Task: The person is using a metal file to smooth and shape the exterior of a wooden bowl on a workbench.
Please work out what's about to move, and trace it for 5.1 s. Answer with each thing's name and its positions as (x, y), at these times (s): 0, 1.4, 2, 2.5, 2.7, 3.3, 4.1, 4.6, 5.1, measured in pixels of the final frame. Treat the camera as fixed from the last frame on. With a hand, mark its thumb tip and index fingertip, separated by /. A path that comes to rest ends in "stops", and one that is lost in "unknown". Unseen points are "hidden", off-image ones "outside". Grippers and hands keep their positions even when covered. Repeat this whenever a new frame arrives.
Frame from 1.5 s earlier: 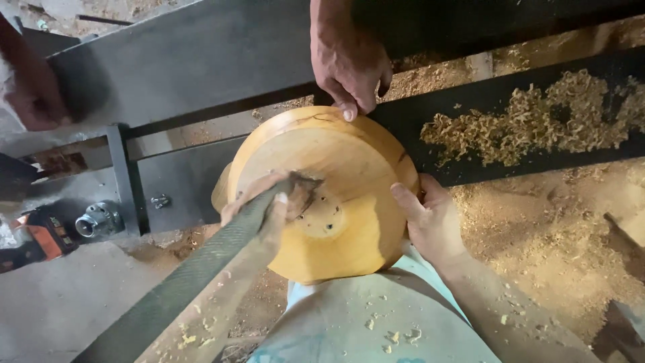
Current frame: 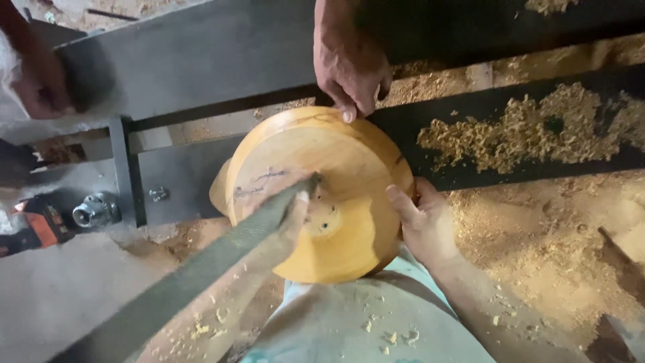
large flat metal file with pointed tang: (181, 285) (200, 286) (174, 302) (143, 310) (167, 304) (138, 316) (133, 328) (122, 332) (119, 326)
left hand: (307, 195)/(311, 203) (280, 190)/(281, 167) (280, 186)/(301, 197) (263, 203)/(264, 182) (289, 194)/(297, 190) (268, 202)/(280, 198) (252, 210)/(256, 195) (225, 217)/(229, 198) (238, 212)/(239, 192)

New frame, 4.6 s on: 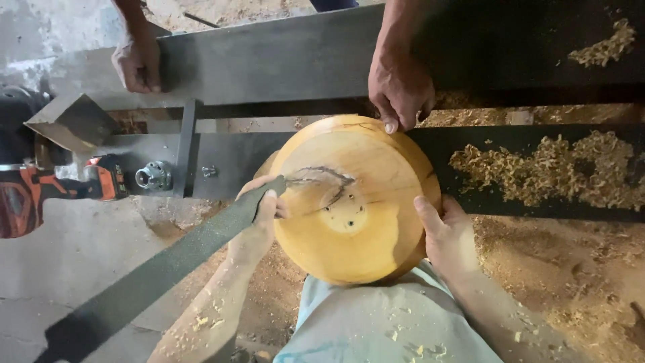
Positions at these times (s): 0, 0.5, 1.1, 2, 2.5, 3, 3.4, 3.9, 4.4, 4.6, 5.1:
large flat metal file with pointed tang: (166, 268) (165, 263) (171, 261) (168, 263) (148, 271) (148, 264) (182, 259) (171, 259) (157, 265) (194, 249) (206, 242)
left hand: (268, 192)/(274, 178) (279, 191)/(283, 174) (285, 188)/(289, 171) (287, 194)/(293, 178) (261, 198)/(266, 183) (259, 194)/(268, 178) (298, 192)/(302, 178) (289, 191)/(296, 174) (278, 190)/(284, 176) (327, 177)/(335, 193) (346, 191)/(347, 195)

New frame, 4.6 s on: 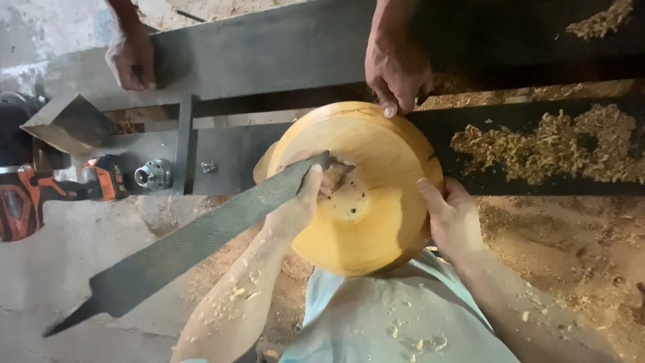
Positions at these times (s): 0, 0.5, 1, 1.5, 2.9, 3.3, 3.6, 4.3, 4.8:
large flat metal file with pointed tang: (195, 240) (208, 234) (199, 233) (210, 248) (205, 240) (205, 244) (187, 226) (179, 238) (201, 258)
left hand: (327, 164)/(335, 180) (347, 178)/(347, 182) (331, 173)/(333, 179) (325, 167)/(328, 162) (316, 186)/(314, 176) (330, 181)/(344, 203) (325, 168)/(316, 160) (304, 177)/(309, 172) (325, 188)/(339, 211)

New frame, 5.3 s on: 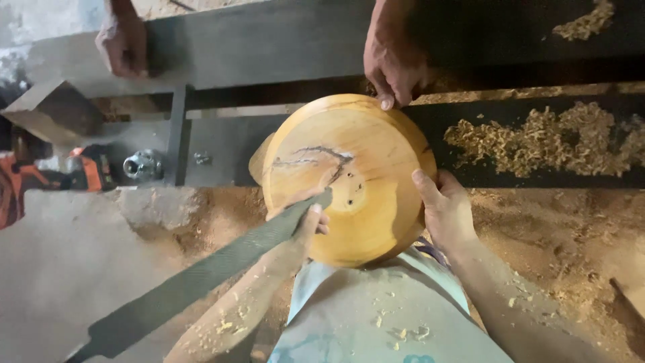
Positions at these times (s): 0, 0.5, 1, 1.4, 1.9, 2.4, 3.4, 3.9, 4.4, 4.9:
large flat metal file with pointed tang: (202, 274) (201, 268) (234, 301) (210, 351) (184, 349) (204, 283) (238, 134) (233, 132) stops
short dark flat metal scraper: (177, 135) (177, 135) (177, 135) (177, 135) (177, 135) (177, 135) (177, 135) (177, 135) (192, 127) (185, 129)
round wooden bowl: (349, 179) (348, 178) (349, 181) (355, 183) (373, 172) (358, 183) (350, 185) (362, 181) (347, 181) (351, 183)
left hand: (320, 206)/(324, 198) (314, 196)/(323, 200) (312, 229)/(319, 209) (221, 284)/(233, 286) (185, 327)/(187, 299) (192, 251)/(200, 240) (215, 90)/(233, 85) (182, 163)/(171, 147) (191, 156)/(178, 144) (192, 124)/(181, 125)
right hand: (417, 171)/(420, 185) (422, 172)/(423, 180) (417, 174)/(423, 177) (419, 172)/(429, 184) (430, 166)/(439, 167) (422, 175)/(429, 177) (419, 174)/(420, 171) (421, 170)/(439, 184) (416, 172)/(421, 175) (418, 173)/(425, 182)

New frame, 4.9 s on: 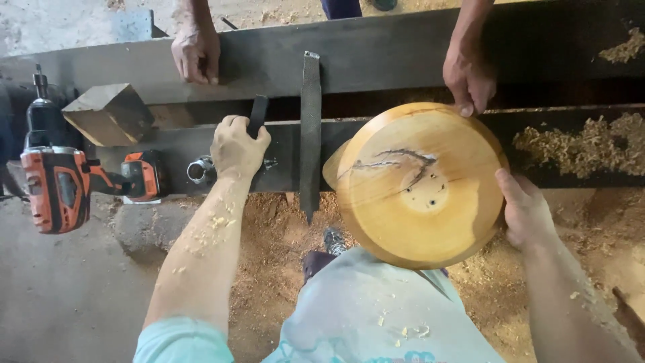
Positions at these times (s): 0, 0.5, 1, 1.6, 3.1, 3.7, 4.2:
short dark flat metal scraper: (253, 133) (264, 214) (312, 256) (366, 216) (376, 216) (398, 196) (372, 210)
left hand: (262, 129)/(249, 130) (258, 204)/(275, 188) (310, 294)/(313, 242) (351, 244)/(362, 217) (365, 237)/(373, 220) (383, 220)/(394, 201) (355, 238)/(365, 210)
right hand: (503, 170)/(497, 182) (496, 167)/(494, 177) (499, 171)/(491, 178) (499, 167)/(493, 179) (494, 172)/(493, 183) (489, 173)/(490, 173) (496, 173)/(487, 181)

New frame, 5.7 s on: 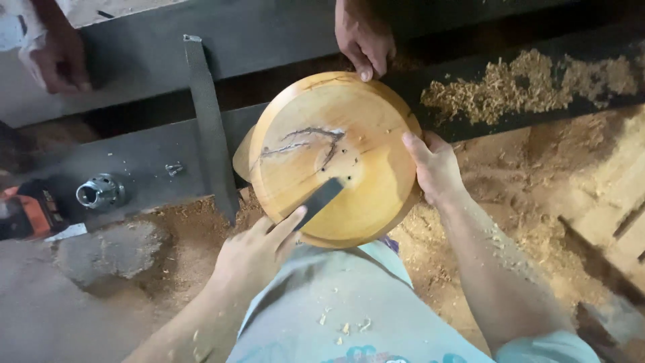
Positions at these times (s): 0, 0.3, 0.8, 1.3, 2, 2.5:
short dark flat metal scraper: (305, 210) (300, 208) (306, 189) (295, 196) (319, 178) (300, 211)
left hand: (295, 238)/(302, 215) (289, 236)/(297, 211) (296, 219)/(303, 194) (285, 227)/(290, 205) (310, 203)/(318, 182) (289, 240)/(294, 213)

